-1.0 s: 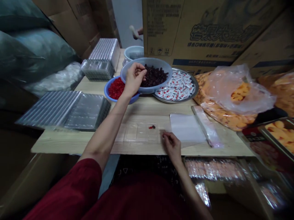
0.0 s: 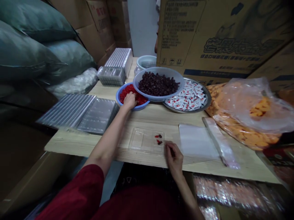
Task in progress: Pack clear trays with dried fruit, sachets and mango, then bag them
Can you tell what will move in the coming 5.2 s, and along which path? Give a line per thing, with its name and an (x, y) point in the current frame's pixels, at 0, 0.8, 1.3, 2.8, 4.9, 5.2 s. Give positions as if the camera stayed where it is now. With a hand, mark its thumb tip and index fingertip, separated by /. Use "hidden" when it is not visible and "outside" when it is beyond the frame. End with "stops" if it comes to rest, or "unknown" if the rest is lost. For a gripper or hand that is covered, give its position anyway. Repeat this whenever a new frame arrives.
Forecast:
red dried fruit pieces: hidden (133, 95) (156, 144) (156, 149) stops
left hand: (137, 102)/(137, 99) (133, 95)/(134, 95) (154, 146)/(156, 146) unknown

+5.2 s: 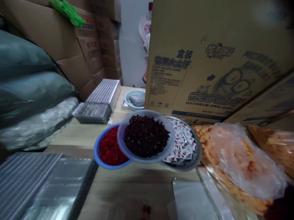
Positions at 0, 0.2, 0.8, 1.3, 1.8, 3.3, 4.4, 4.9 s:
white and red sachet: hidden hidden hidden hidden hidden hidden (156, 211) outside

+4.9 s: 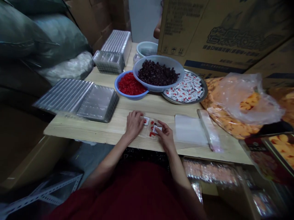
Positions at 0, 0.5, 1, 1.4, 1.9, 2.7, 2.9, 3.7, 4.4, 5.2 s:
white and red sachet: (157, 129) (144, 131) (137, 124) (145, 131) (142, 130) stops
orange mango piece: hidden hidden hidden hidden hidden hidden hidden hidden (152, 118) (141, 121)
left hand: (146, 120)/(145, 117) (144, 129)/(143, 128) (136, 120)/(137, 121) (146, 127)/(146, 127) (142, 128)/(144, 124) (141, 127)/(141, 125) (143, 127)/(144, 125) (149, 122)/(150, 119) (135, 118)/(132, 114) (137, 119)/(137, 116)
right hand: (155, 128)/(158, 121) (142, 130)/(144, 124) (145, 128)/(143, 120) (149, 137)/(148, 127) (164, 135)/(164, 124) (236, 101)/(236, 102) unknown

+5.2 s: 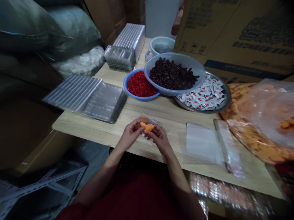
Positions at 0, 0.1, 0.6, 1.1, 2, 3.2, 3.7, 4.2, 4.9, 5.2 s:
orange mango piece: (149, 128) (137, 122) (141, 126) (140, 129) stops
left hand: (144, 126)/(145, 122) (139, 123)/(139, 119) (140, 124)/(141, 122) (113, 113)/(113, 112) (114, 106)/(115, 109) (75, 102)/(69, 99) (36, 103)/(37, 99) unknown
right hand: (148, 131)/(149, 128) (151, 130)/(152, 123) (157, 130)/(155, 124) (161, 129)/(156, 126) (161, 130)/(157, 128) (133, 119)/(132, 113) (112, 109)/(122, 99) (107, 110)/(117, 101) (130, 129)/(129, 126) (128, 128)/(125, 125)

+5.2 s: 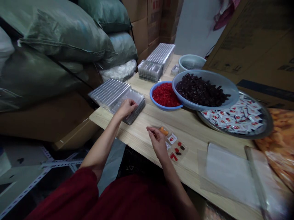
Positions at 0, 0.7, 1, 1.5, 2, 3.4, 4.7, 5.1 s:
clear compartment tray: (170, 144) (170, 144) (170, 144) (170, 144) (170, 144) (174, 152) (174, 148) (188, 162)
clear plastic lid: (129, 102) (129, 102) (129, 103) (130, 103) (165, 131) (175, 151) (174, 148) (190, 162)
clear plastic bag: hidden hidden hidden hidden hidden (227, 170) (226, 170) (234, 175)
left hand: (138, 105)/(136, 108) (137, 105)/(138, 108) (137, 106)/(137, 108) (134, 102)/(133, 102) (150, 124)/(154, 124) (165, 147)/(165, 141) (168, 151)/(168, 145) (183, 165)/(180, 158)
right hand: (150, 131)/(147, 129) (150, 134)/(149, 132) (151, 135)/(149, 133) (152, 134)/(151, 132) (178, 143)/(183, 137) (187, 162)/(191, 151) (207, 166)/(208, 175) (214, 170)/(212, 172)

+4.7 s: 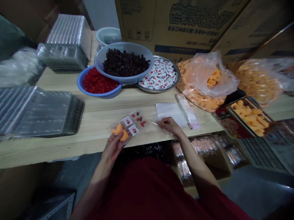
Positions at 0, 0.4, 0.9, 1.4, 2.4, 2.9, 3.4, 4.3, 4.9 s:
clear compartment tray: (129, 126) (142, 129) (145, 132) (147, 132) (145, 129) (149, 126) (145, 123) (147, 128) (148, 130)
clear plastic lid: (129, 126) (142, 128) (145, 132) (147, 131) (145, 129) (149, 126) (145, 122) (147, 128) (148, 130)
clear plastic bag: (166, 117) (170, 117) (168, 118) (169, 118) (167, 118) (162, 122) (145, 121) (145, 128) (146, 131)
left hand: (125, 132)/(124, 127) (138, 134)/(137, 130) (140, 138)/(140, 135) (142, 136)/(142, 134) (140, 133)/(140, 132) (146, 131)/(146, 129) (125, 124)/(135, 126) (120, 129)/(117, 122) (120, 121)/(122, 122)
right hand: (158, 123)/(161, 128) (161, 121)/(161, 124) (160, 120)/(159, 119) (160, 117)/(158, 119) (163, 128)/(161, 129) (158, 128)/(156, 131) (133, 137)/(132, 141) (140, 142)/(134, 131) (140, 145)/(137, 134)

